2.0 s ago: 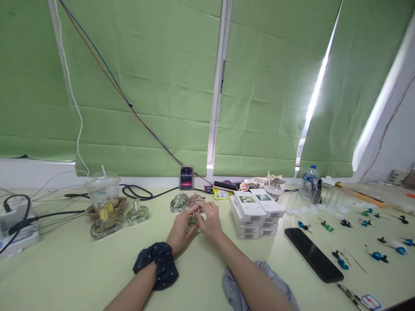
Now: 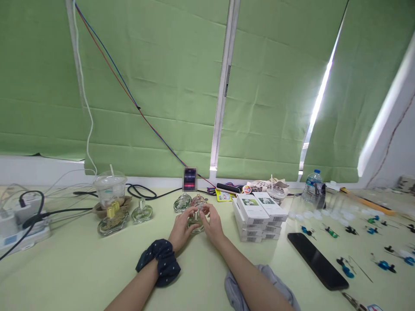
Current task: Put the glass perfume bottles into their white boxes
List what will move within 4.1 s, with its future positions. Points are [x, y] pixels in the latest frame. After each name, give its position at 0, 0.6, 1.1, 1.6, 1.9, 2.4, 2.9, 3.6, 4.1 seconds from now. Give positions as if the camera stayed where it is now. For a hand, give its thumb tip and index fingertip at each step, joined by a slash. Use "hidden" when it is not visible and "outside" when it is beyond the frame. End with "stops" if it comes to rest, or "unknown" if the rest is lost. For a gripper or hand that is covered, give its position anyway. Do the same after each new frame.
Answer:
green glass perfume bottle: [194, 220] [156, 212] [151, 218] [150, 219] [145, 215] [143, 212] stops
pink glass perfume bottle: hidden [199, 209] [199, 209] [199, 209] [199, 209] [199, 209] [199, 209] [193, 215] [192, 215]
left hand: [197, 222]/[197, 210] [156, 211]/[153, 199] [150, 218]/[146, 203] [157, 216]/[150, 205] [151, 216]/[146, 203] [148, 213]/[140, 201] [159, 213]/[156, 202] [197, 227]/[190, 207] [193, 221]/[190, 208]
right hand: [202, 212]/[202, 208] [204, 211]/[201, 212] [203, 212]/[201, 213] [203, 213]/[200, 215] [203, 214]/[200, 217] [202, 216]/[200, 222] [209, 219]/[207, 216] [211, 221]/[208, 208] [205, 217]/[205, 203]

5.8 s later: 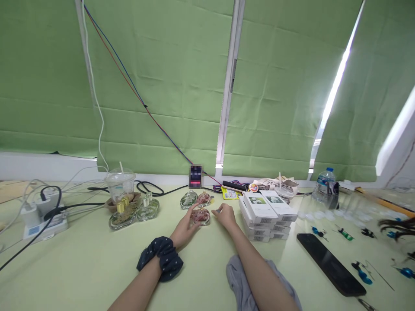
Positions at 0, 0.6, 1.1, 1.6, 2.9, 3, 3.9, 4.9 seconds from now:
gold bottle cap: [215, 212] [215, 213] [215, 213] hidden [216, 212] [216, 212] [207, 199] [202, 206]
right hand: [213, 211]/[220, 212] [219, 199]/[221, 200] [212, 202]/[212, 199] [202, 209]/[205, 201] [214, 214]/[216, 210] [214, 215]/[216, 211] [204, 200]/[206, 195] [201, 211]/[204, 200]

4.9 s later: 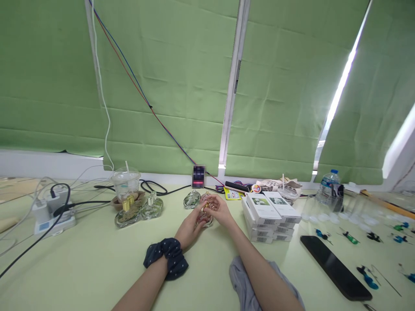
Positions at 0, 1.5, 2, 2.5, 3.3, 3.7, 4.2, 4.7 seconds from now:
pink glass perfume bottle: [205, 219] [201, 217] [176, 210] [171, 208] [169, 205] stops
pink glass perfume bottle: [207, 199] [207, 199] [207, 199] [207, 199] [207, 199] [206, 200] [206, 202] [204, 208]
gold bottle cap: [206, 206] [200, 209] [175, 201] [171, 198] stops
left hand: [203, 221]/[206, 201] [198, 219]/[202, 203] [171, 211]/[175, 197] [175, 218]/[178, 208] [176, 218]/[177, 210] [180, 218]/[182, 210] [170, 221]/[174, 208] [153, 203]/[158, 199]
right hand: [204, 210]/[207, 199] [215, 201]/[213, 209] [213, 204]/[213, 213] [213, 206]/[212, 214] [215, 207]/[218, 197] [210, 206]/[212, 192] [210, 205]/[209, 198] [208, 210]/[208, 205]

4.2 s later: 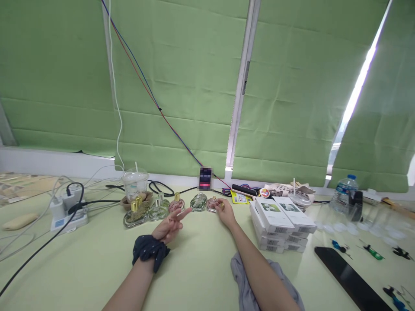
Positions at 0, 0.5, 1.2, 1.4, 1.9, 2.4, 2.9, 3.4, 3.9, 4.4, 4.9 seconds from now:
pink glass perfume bottle: [213, 205] [212, 211] [207, 217] [207, 217] [207, 218] stops
gold bottle cap: hidden hidden [222, 203] [222, 203] [223, 208] [225, 207] [221, 213] stops
left hand: [177, 222]/[182, 210] [161, 204]/[165, 200] [205, 226]/[204, 208] [205, 223]/[204, 212] [206, 224]/[206, 217] [206, 224]/[206, 216] [206, 224]/[206, 216] [206, 223]/[206, 215] [207, 221]/[205, 205] [209, 221]/[207, 201] [208, 220]/[211, 206]
right hand: [217, 207]/[216, 201] [215, 213]/[215, 208] [224, 209]/[223, 199] [223, 210]/[221, 200] [222, 207]/[222, 210] [223, 198]/[224, 206] [218, 212]/[224, 212] unknown

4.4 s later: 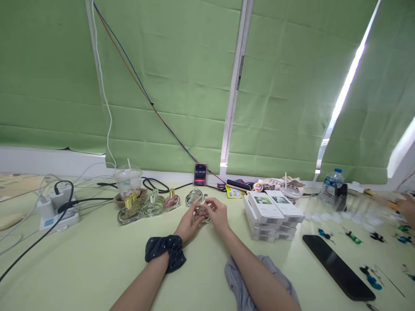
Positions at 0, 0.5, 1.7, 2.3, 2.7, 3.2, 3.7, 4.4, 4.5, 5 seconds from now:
gold bottle cap: [216, 210] [216, 210] [216, 210] [216, 210] [216, 210] [216, 208] [215, 202] [213, 206] stops
left hand: [204, 215]/[201, 197] [203, 215]/[206, 201] stops
right hand: [205, 204]/[205, 202] [205, 206]/[205, 198] [204, 206]/[205, 201] [204, 206]/[203, 206] [221, 198]/[218, 196] [215, 211]/[214, 207] [213, 200]/[215, 196] [204, 206]/[203, 204] stops

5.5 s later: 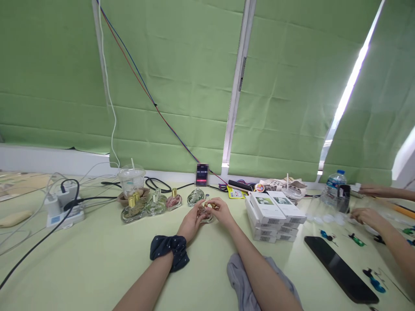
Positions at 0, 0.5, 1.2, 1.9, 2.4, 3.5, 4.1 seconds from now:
pink glass perfume bottle: [206, 215] [206, 215] [205, 216] [205, 216] [206, 216] [204, 215] [183, 209]
gold bottle cap: [214, 206] [216, 195] [211, 197] [210, 201] [209, 204] [208, 205] [183, 199]
left hand: [203, 214]/[205, 200] [204, 214]/[199, 197] [204, 215]/[201, 195] [203, 216]/[207, 197] [203, 216]/[208, 201] [203, 215]/[206, 202] [180, 207]/[181, 202]
right hand: [206, 207]/[206, 204] [212, 195]/[213, 193] [209, 196]/[209, 189] [206, 203]/[209, 195] [206, 206]/[208, 197] [205, 206]/[209, 198] [213, 201]/[213, 205]

